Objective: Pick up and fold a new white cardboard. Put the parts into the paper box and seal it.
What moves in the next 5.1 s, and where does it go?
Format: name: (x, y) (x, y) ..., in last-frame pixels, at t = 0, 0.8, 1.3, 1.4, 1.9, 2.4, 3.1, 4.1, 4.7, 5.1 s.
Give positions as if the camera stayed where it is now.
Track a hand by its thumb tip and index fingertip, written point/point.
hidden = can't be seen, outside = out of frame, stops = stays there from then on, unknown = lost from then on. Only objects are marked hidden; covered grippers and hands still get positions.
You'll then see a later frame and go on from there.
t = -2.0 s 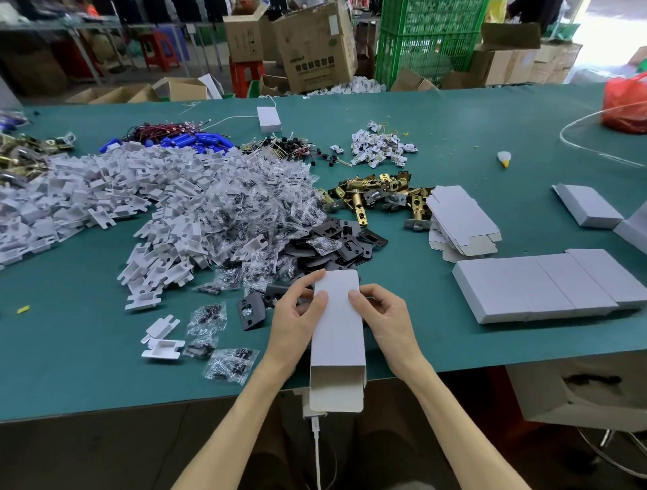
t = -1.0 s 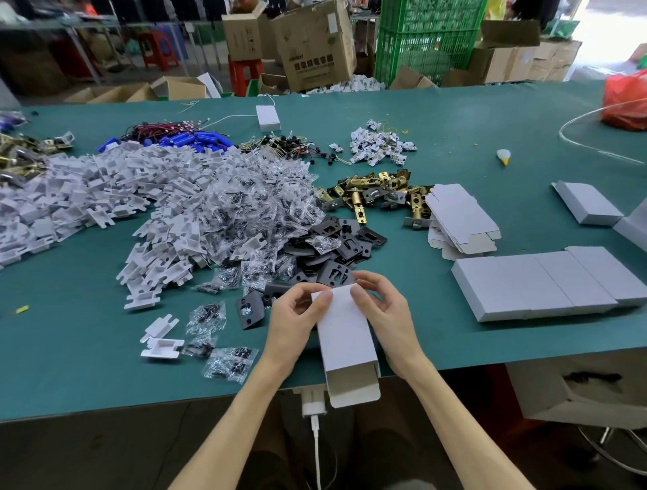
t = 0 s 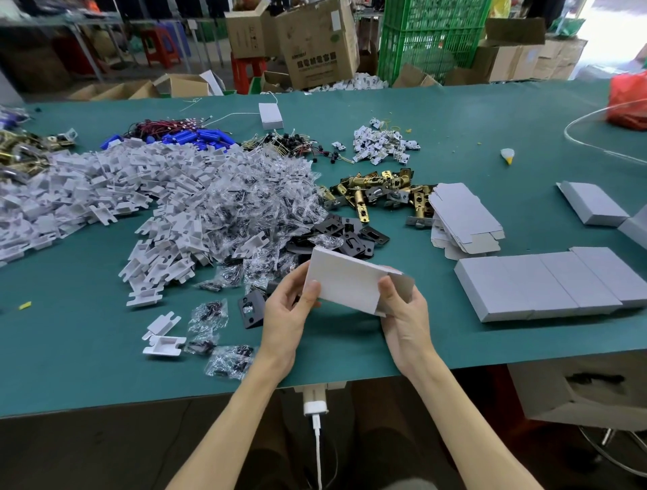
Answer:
white cardboard box: (352, 282) (333, 283) (338, 281) (339, 282) (342, 280) (344, 279) (340, 280) (341, 286) (334, 282) (335, 278)
left hand: (316, 281)/(310, 263) (293, 278)/(300, 270) (300, 279)/(297, 269) (301, 279)/(298, 268) (300, 278)/(296, 264) (302, 278)/(298, 262) (305, 282)/(297, 260) (335, 293)/(327, 275) stops
right hand: (382, 279)/(376, 273) (364, 280)/(367, 279) (350, 292)/(368, 274) (350, 291)/(369, 274) (350, 290)/(371, 271) (352, 292)/(372, 271) (349, 294)/(369, 271) (343, 294)/(350, 261) (360, 216)/(368, 206) (350, 218)/(355, 216)

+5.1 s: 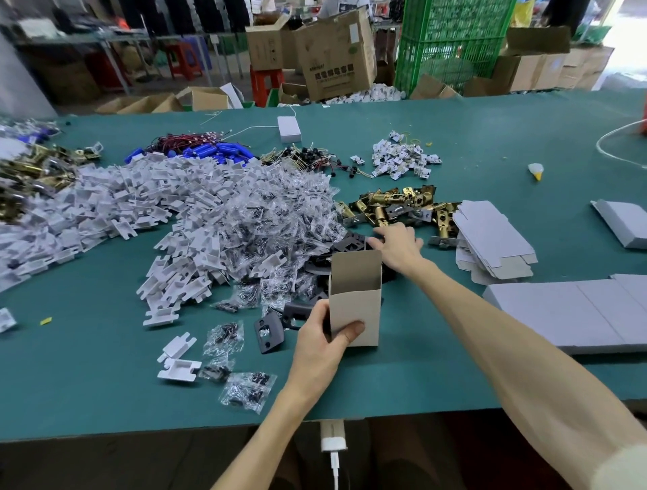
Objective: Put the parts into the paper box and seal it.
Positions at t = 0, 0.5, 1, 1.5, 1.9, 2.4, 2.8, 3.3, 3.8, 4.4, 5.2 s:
white cardboard box: (356, 304) (355, 304) (355, 304) (355, 304) (356, 304) (356, 309) (357, 310) (355, 311) (348, 313) (358, 319) hidden
brass door latch: (381, 218) (381, 216) (379, 217) (374, 206) (361, 217) (362, 266) (354, 278) (353, 284) hidden hidden hidden
left hand: (361, 321)/(347, 300) (361, 320)/(347, 301) (362, 319)/(347, 299) (362, 320)/(349, 300) (363, 325)/(347, 306) (366, 327)/(347, 307) (366, 330)/(347, 311) (369, 333)/(347, 311) (370, 333)/(351, 310) (378, 335)/(361, 307) unknown
right hand: (370, 236)/(375, 234) (395, 219)/(380, 220) (388, 219)/(377, 219) (374, 191)/(371, 193) (374, 176)/(368, 178) (362, 228)/(357, 230) (346, 239)/(345, 241) (348, 254)/(347, 254) (339, 287)/(340, 297) (357, 282)/(362, 291) (202, 317)/(187, 279)

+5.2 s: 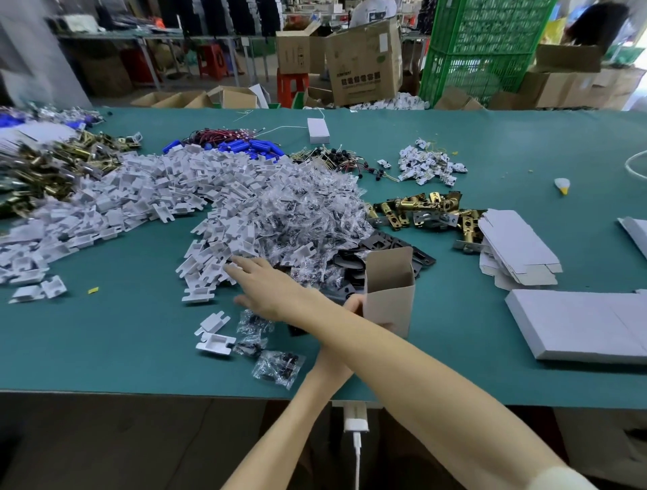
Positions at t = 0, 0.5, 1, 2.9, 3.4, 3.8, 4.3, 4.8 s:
white cardboard box: hidden hidden (385, 318) hidden hidden hidden (389, 304) (390, 304)
black strike plate: (300, 316) (300, 316) (300, 316) (293, 322) (297, 317) (320, 301) (396, 268) (396, 285)
right hand: (238, 297)/(226, 261) (258, 286)/(240, 271) (332, 254)/(328, 231) (306, 311)/(297, 296) (305, 309)/(303, 303) (313, 291)/(296, 274) (405, 264)/(392, 257) (407, 274)/(387, 276)

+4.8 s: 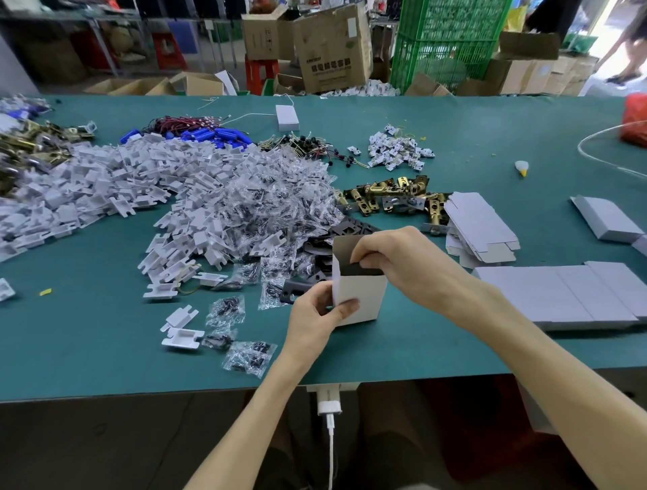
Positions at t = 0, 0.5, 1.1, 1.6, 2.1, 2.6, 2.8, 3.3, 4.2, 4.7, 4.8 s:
white cardboard box: (359, 288) (354, 281) (352, 278) (353, 279) (356, 270) (355, 270) (355, 269) (355, 282) stops
black strike plate: (362, 268) (352, 254) hidden hidden hidden hidden hidden hidden hidden hidden hidden
small clear bag of screws: hidden hidden hidden hidden hidden (266, 247) (250, 253) (351, 233) hidden hidden hidden
left hand: (356, 299)/(347, 281) (351, 287)/(343, 279) (349, 284)/(343, 281) (351, 286)/(344, 284) (344, 303)/(336, 295) (343, 300)/(340, 292) (340, 301)/(338, 289) (354, 295)/(344, 285) (351, 293)/(343, 283) (343, 284)/(324, 245) (343, 285)/(326, 243)
right hand: (372, 257)/(353, 260) (358, 242)/(345, 249) (342, 244)/(359, 253) (336, 236)/(352, 245) (275, 265)/(259, 249) (290, 265)/(270, 250) (275, 258)/(257, 254) (370, 226)/(356, 222) (379, 239)/(353, 242) (366, 266)/(367, 241) (366, 270)/(367, 248)

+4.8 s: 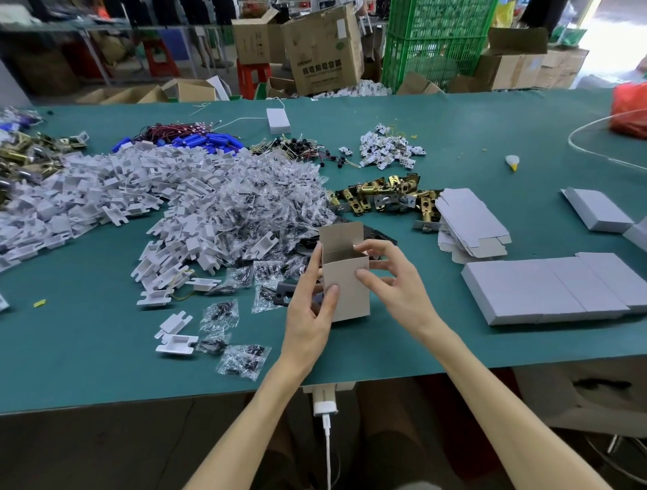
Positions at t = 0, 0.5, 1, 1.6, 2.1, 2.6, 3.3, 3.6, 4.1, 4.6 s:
white cardboard box: (345, 280) (346, 284) (348, 286) (348, 289) stops
left hand: (334, 285)/(316, 245) (334, 283)/(336, 259) (331, 253)/(321, 234) (336, 258)/(341, 245) (333, 251)/(339, 248) (328, 255)/(346, 261) (340, 263)/(345, 257) (338, 260)/(346, 259) (341, 261)/(347, 257) (340, 266)/(347, 255)
right hand: (357, 270)/(357, 248) (358, 278)/(360, 260) (373, 259)/(362, 263) (368, 263)/(365, 250) (369, 262)/(366, 249) (373, 262)/(362, 261) (367, 256)/(357, 256) (363, 261)/(359, 257) (365, 261)/(353, 252) (362, 268)/(355, 255)

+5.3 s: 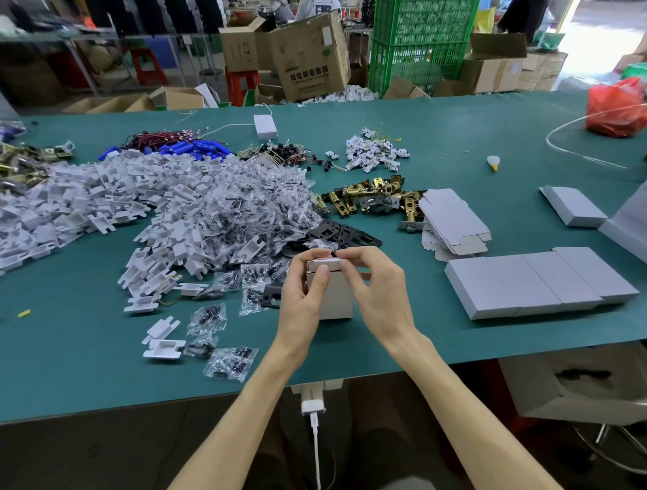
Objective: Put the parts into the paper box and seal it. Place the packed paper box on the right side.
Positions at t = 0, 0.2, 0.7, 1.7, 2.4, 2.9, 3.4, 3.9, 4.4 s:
white cardboard box: (331, 290) (331, 291) (331, 292) (331, 289) (337, 283) (402, 289) (407, 296) (457, 291) (492, 283)
closed white box: (480, 287) (480, 287) (480, 287) (480, 287) (480, 287) (480, 287) (480, 287) (502, 283) (534, 276)
closed white box: (523, 284) (523, 284) (523, 284) (523, 284) (523, 284) (523, 284) (523, 284) (542, 279) (574, 272)
closed white box: (562, 281) (562, 281) (562, 281) (562, 281) (562, 281) (562, 281) (562, 281) (578, 275) (609, 268)
closed white box: (595, 274) (595, 274) (595, 274) (595, 274) (595, 274) (595, 274) (595, 274) (610, 271) (641, 263)
left hand: (324, 266)/(326, 254) (325, 266)/(327, 257) (321, 261)/(328, 260) (321, 265)/(328, 255) (341, 278)/(340, 287) (338, 298)/(346, 284) (331, 305)/(342, 288) (331, 307)/(343, 295) (332, 306)/(345, 298)
right hand: (343, 260)/(338, 255) (341, 261)/(336, 256) (342, 267)/(336, 261) (345, 277)/(338, 260) (323, 312)/(349, 245) (387, 299)/(403, 263) (350, 275)/(365, 252) (392, 276)/(404, 253) (417, 266)/(419, 244)

